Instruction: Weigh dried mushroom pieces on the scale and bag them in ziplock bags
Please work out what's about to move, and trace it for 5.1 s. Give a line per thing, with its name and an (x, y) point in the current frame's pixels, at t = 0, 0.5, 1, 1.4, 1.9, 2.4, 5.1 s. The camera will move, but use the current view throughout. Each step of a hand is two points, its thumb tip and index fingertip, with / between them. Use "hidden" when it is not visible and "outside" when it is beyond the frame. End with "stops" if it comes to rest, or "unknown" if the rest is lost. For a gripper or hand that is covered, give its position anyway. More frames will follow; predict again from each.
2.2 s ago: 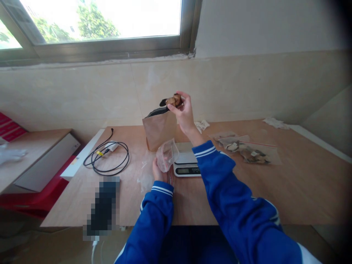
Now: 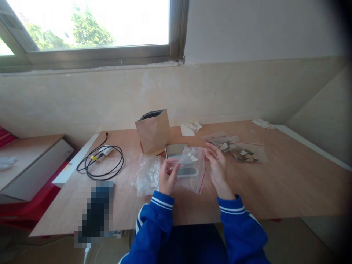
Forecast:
clear ziplock bag with red seal: (187, 169) (178, 175) (156, 173) (154, 175) stops
clear ziplock bag with red seal: (248, 153) (248, 153) (248, 153) (248, 153) (250, 151) (227, 170) (205, 190)
left hand: (179, 165)/(176, 162) (170, 168)/(163, 163) (145, 169)/(140, 166) (142, 171)/(138, 165) (154, 176)/(154, 171) (175, 175)/(175, 165) (177, 178)/(196, 176)
right hand: (205, 149)/(206, 144) (187, 181)/(191, 168) (208, 175)/(205, 174) (231, 172)/(228, 168) (236, 160)/(235, 158) (245, 168)/(245, 166) (219, 173)/(215, 185)

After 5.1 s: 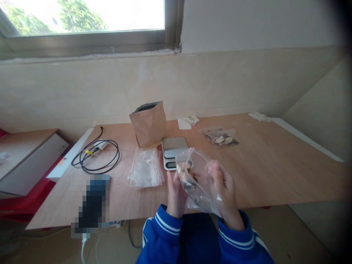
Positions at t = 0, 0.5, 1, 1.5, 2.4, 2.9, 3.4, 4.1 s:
clear ziplock bag with red seal: (198, 181) (173, 165) (159, 161) (159, 161) (157, 164) hidden hidden (153, 161)
bunch of pale and brown dried mushroom pieces: hidden hidden (163, 157) (161, 157) (159, 159) (159, 146) (153, 142) (161, 105)
right hand: (213, 164)/(209, 177) (181, 158)/(174, 152) (154, 163)/(153, 148) (156, 161)/(154, 151) (153, 165)/(152, 157) (158, 144)/(161, 141) (150, 138)/(154, 135) (160, 99)/(164, 97)

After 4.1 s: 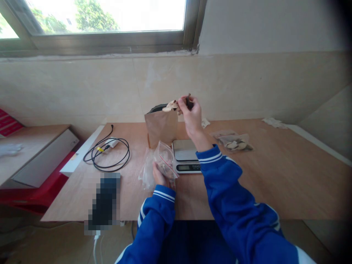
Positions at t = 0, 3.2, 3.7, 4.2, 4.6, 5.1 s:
clear ziplock bag with red seal: (166, 161) hidden (169, 168) (166, 167) (165, 164) (163, 163)
small bunch of dark dried mushroom pieces: hidden hidden (176, 172) (174, 163) (175, 154) (170, 101)

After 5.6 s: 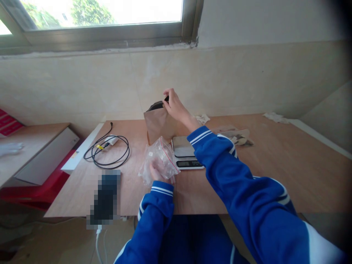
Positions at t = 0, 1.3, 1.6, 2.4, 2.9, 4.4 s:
clear ziplock bag with red seal: (163, 160) (169, 161) (183, 162) (193, 165) (157, 163) (148, 166)
clear ziplock bag with red seal: (238, 138) (238, 138) (238, 138) (238, 138) (237, 136) (204, 169)
right hand: (162, 100)/(161, 95) (178, 136)/(175, 136) (189, 147)/(188, 151) (200, 144)/(195, 148) (217, 142)/(222, 136) (210, 168)/(210, 174)

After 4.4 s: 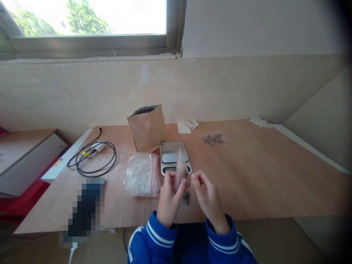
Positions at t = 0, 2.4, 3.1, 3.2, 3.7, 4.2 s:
clear ziplock bag with red seal: (182, 178) (149, 161) (148, 165) stops
bunch of pale dried mushroom slices: hidden (145, 156) (146, 162) (147, 163) (152, 163) (157, 148)
left hand: (184, 181)/(181, 180) (141, 160)/(148, 152) unknown
right hand: (192, 177)/(193, 182) (149, 157)/(140, 154) (143, 168)/(144, 159) (144, 169)/(142, 158) (148, 170)/(146, 164) (149, 154)/(156, 145)

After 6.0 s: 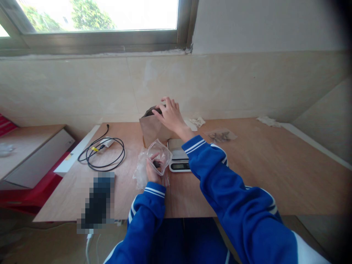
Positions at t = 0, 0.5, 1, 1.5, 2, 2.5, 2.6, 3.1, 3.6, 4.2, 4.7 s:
clear ziplock bag with red seal: (158, 157) (158, 157) (159, 159) (159, 157) (161, 158) (173, 169) (175, 167) (185, 171) (154, 167) stops
clear ziplock bag of dark mushroom pieces: (221, 136) (221, 136) (221, 136) (221, 136) (221, 136) (221, 136) (221, 136) (221, 136) (221, 134) (221, 139) (226, 187)
black dried mushroom piece: (157, 164) (157, 166) (159, 166) (159, 99) hidden hidden hidden hidden hidden hidden hidden
left hand: (149, 157)/(158, 155) (151, 157)/(156, 154) (149, 156)/(158, 152) (149, 157)/(157, 152) (150, 157)/(158, 153) (161, 160)/(167, 164) (167, 161)/(169, 162) (178, 162)/(178, 166) (146, 158)/(143, 153) (155, 171)/(159, 160) (153, 165)/(161, 159)
right hand: (153, 111)/(156, 111) (160, 172)/(156, 173) (160, 173)/(156, 169) (156, 104)/(153, 99) (157, 107)/(157, 103) (174, 151)/(172, 152) (183, 149)/(178, 150) (198, 152)/(189, 155) (212, 143)/(215, 136) (220, 145)/(219, 144) (248, 171)/(241, 173)

